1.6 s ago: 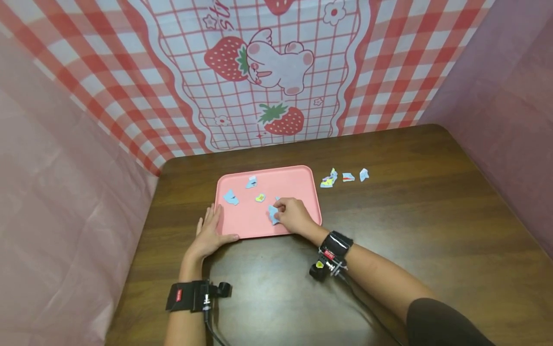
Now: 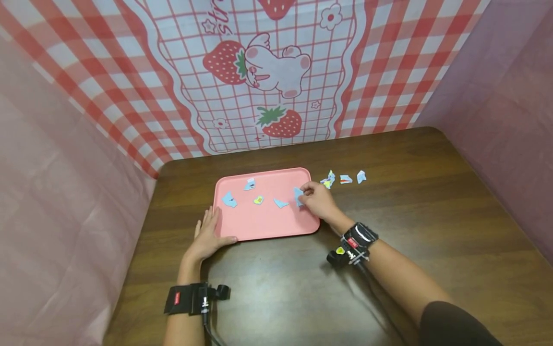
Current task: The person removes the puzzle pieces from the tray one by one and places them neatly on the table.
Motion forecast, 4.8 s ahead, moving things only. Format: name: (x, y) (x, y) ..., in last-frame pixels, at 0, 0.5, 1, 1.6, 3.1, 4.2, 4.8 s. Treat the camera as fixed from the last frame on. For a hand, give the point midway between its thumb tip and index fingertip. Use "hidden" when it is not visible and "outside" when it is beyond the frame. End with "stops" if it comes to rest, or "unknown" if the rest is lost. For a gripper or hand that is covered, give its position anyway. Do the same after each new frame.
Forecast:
large light blue puzzle piece: (299, 197) (309, 194) (323, 189) (346, 183) (372, 175) stops
right hand: (305, 196) (314, 192) (329, 188) (351, 182) (376, 174) stops

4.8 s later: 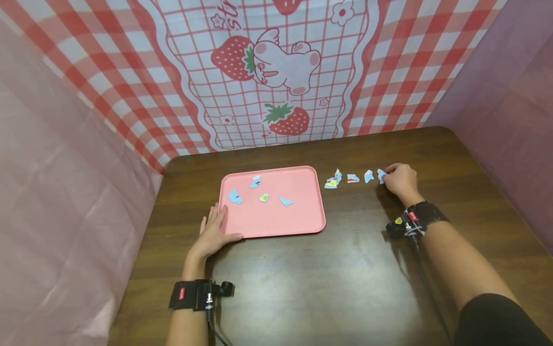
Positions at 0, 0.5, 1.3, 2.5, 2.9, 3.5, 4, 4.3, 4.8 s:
triangular light blue puzzle piece: (286, 201) (286, 201) (286, 201) (287, 197) (299, 195) (333, 194) (335, 197) (333, 201) (332, 201)
right hand: (388, 174) (360, 173) (294, 198) (293, 199) (306, 196) (339, 193) (341, 197) stops

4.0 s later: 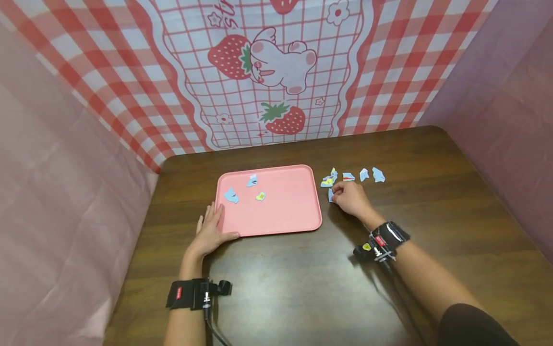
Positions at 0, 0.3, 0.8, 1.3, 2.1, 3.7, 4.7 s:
right hand: (337, 196) (336, 197) (336, 196) (336, 195) (331, 187) (281, 188) (268, 194)

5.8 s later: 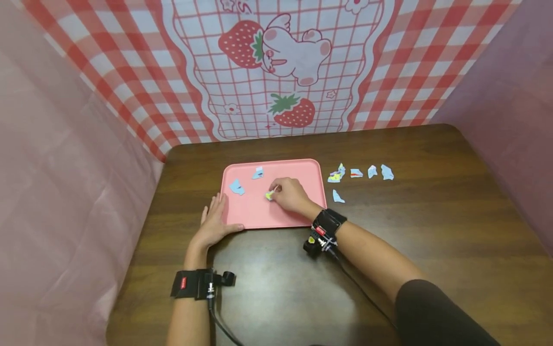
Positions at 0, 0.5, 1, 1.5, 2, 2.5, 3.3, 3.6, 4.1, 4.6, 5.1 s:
small yellow and blue puzzle piece: (270, 195) (284, 195) (299, 194) (312, 192) (336, 190) (355, 192) (360, 193) stops
right hand: (276, 193) (290, 194) (305, 192) (318, 191) (342, 189) (361, 189) (368, 189) (366, 189) (351, 181) (312, 181) (280, 177)

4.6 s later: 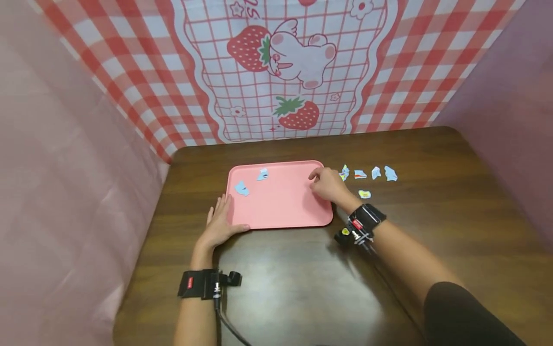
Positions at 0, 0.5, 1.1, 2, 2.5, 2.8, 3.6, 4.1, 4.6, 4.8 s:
blue puzzle piece with white end: (263, 175) (263, 175) (263, 175) (264, 178) (271, 176) (278, 177) (301, 179) (316, 184) (343, 186) (354, 187)
right hand: (316, 181) (285, 178) (268, 173) (269, 174) (276, 173) (283, 173) (306, 176) (321, 180) (350, 182) (361, 183)

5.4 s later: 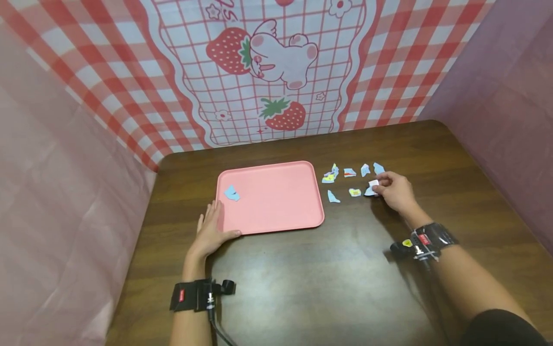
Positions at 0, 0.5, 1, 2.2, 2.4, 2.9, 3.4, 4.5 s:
right hand: (378, 183) (379, 186) (378, 184) (302, 182) (285, 184) (250, 197) (242, 194) (248, 194)

